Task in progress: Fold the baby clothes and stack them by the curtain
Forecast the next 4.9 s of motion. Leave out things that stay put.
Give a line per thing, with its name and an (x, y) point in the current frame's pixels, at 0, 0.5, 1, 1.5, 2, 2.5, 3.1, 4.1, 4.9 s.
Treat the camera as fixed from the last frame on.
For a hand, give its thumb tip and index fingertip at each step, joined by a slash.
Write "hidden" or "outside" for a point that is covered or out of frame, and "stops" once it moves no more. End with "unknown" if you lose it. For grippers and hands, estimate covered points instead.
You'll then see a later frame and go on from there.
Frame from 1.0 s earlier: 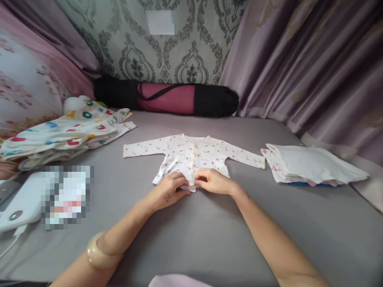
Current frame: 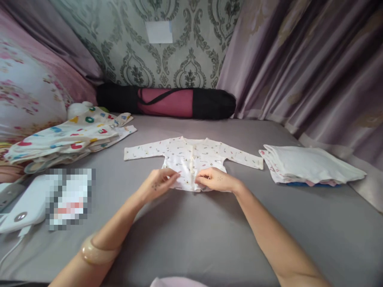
left hand: (178, 176)/(178, 182) (163, 155)/(167, 154) (165, 155)/(161, 168) (164, 176)/(157, 182) (160, 184)/(154, 184) (170, 160)/(172, 162) (190, 170)/(190, 160) (183, 164)/(178, 157) (188, 146)/(183, 139)
right hand: (197, 181)/(200, 187) (152, 190)/(156, 181) (162, 176)/(161, 179) (167, 158)/(167, 151) (161, 164)/(166, 150) (191, 148)/(194, 141) (194, 168)/(194, 156) (206, 162)/(210, 153) (199, 145)/(206, 140)

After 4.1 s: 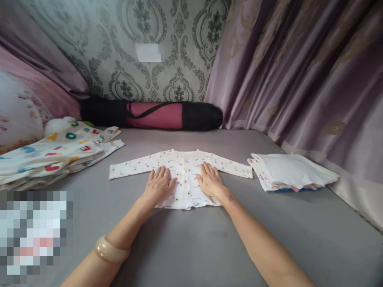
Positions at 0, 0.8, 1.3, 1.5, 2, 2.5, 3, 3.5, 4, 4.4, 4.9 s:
left hand: (175, 178)/(169, 171) (179, 158)/(173, 152) (156, 159)/(150, 153) (151, 162)/(144, 156) (129, 165)/(121, 161) (163, 155)/(159, 148) (209, 168)/(208, 155) (214, 171)/(212, 154) (191, 155)/(188, 152) (183, 153)/(180, 150) (177, 158)/(181, 154)
right hand: (198, 175)/(202, 165) (190, 157)/(197, 151) (206, 158)/(212, 153) (213, 162)/(218, 156) (228, 168)/(233, 162) (250, 171)/(246, 166) (248, 156)/(248, 157) (220, 141)/(220, 141) (207, 143)/(207, 142) (210, 144)/(202, 147) (192, 162)/(194, 154)

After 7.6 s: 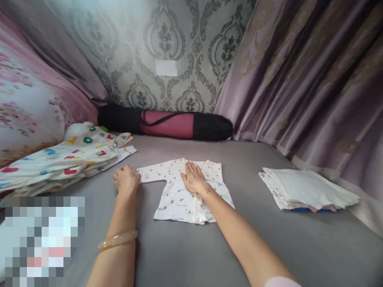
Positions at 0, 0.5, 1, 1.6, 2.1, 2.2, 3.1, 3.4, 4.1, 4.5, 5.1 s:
left hand: (135, 170)/(130, 168) (133, 172)/(128, 175) (143, 153)/(141, 157) (188, 147)/(188, 151) (174, 171)/(176, 159) (176, 173)/(178, 160) (177, 180)/(173, 177) (177, 181)/(174, 179) (171, 179)/(172, 177) (169, 185)/(171, 179) (183, 169)/(186, 166)
right hand: (182, 173)/(187, 164) (167, 168)/(172, 160) (172, 163)/(174, 156) (212, 161)/(195, 163) (205, 168)/(201, 161) (207, 167)/(204, 160) (209, 169)/(208, 162) (210, 169)/(209, 161) (207, 170)/(207, 161) (209, 172)/(207, 162) (187, 175)/(185, 166)

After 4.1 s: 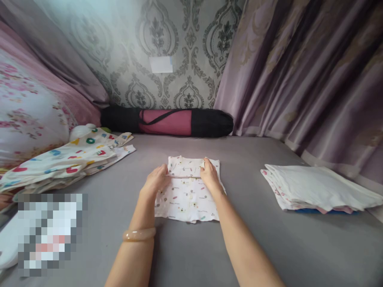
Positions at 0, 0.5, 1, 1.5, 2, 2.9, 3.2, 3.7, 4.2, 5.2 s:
left hand: (166, 177)/(167, 175) (164, 183)/(167, 177) (178, 167)/(182, 164) (183, 167)/(176, 160) (179, 169)/(176, 161) (173, 173)/(169, 159) (163, 164)/(159, 157) (159, 162)/(157, 158) (165, 160)/(167, 154) (187, 171)/(177, 161)
right hand: (204, 168)/(203, 159) (206, 170)/(203, 160) (182, 173)/(181, 164) (190, 170)/(195, 162) (191, 167)/(192, 158) (184, 160)/(190, 155) (177, 157)/(183, 151) (170, 155)/(175, 149) (182, 153)/(185, 148) (192, 171)/(197, 161)

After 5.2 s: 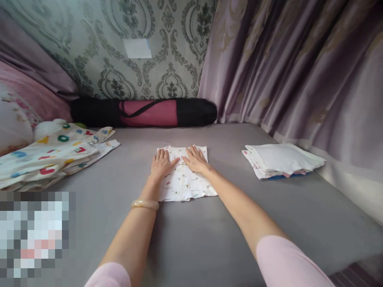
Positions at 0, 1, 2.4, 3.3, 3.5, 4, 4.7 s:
white patterned baby shirt: (184, 172) (184, 174) (184, 156) stops
left hand: (178, 159)/(167, 151) (156, 193)/(155, 180) (162, 148)/(160, 150) (172, 152)/(172, 149) (182, 157)/(182, 152) (183, 160)/(181, 152) (175, 158)/(169, 152)
right hand: (183, 158)/(187, 149) (218, 194)/(213, 188) (206, 148)/(205, 148) (195, 152)/(192, 147) (185, 159)/(183, 151) (186, 161)/(182, 152) (195, 157)/(199, 149)

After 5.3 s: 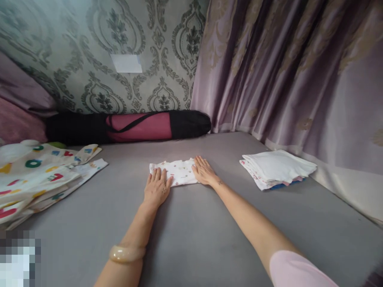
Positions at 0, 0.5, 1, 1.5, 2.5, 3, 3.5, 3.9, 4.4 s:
left hand: (171, 178)/(164, 170) (167, 175)/(162, 168) (165, 173)/(164, 165) (151, 174)/(154, 165) (137, 174)/(139, 166) (135, 167)/(140, 166) (177, 168)/(178, 159) (178, 171)/(178, 164) (178, 170)/(175, 163)
right hand: (192, 167)/(194, 159) (184, 167)/(185, 157) (177, 169)/(177, 159) (168, 171)/(168, 162) (150, 176)/(153, 165) (143, 179)/(145, 168) (184, 169)/(182, 159) (182, 170)/(180, 160) (184, 170)/(184, 161)

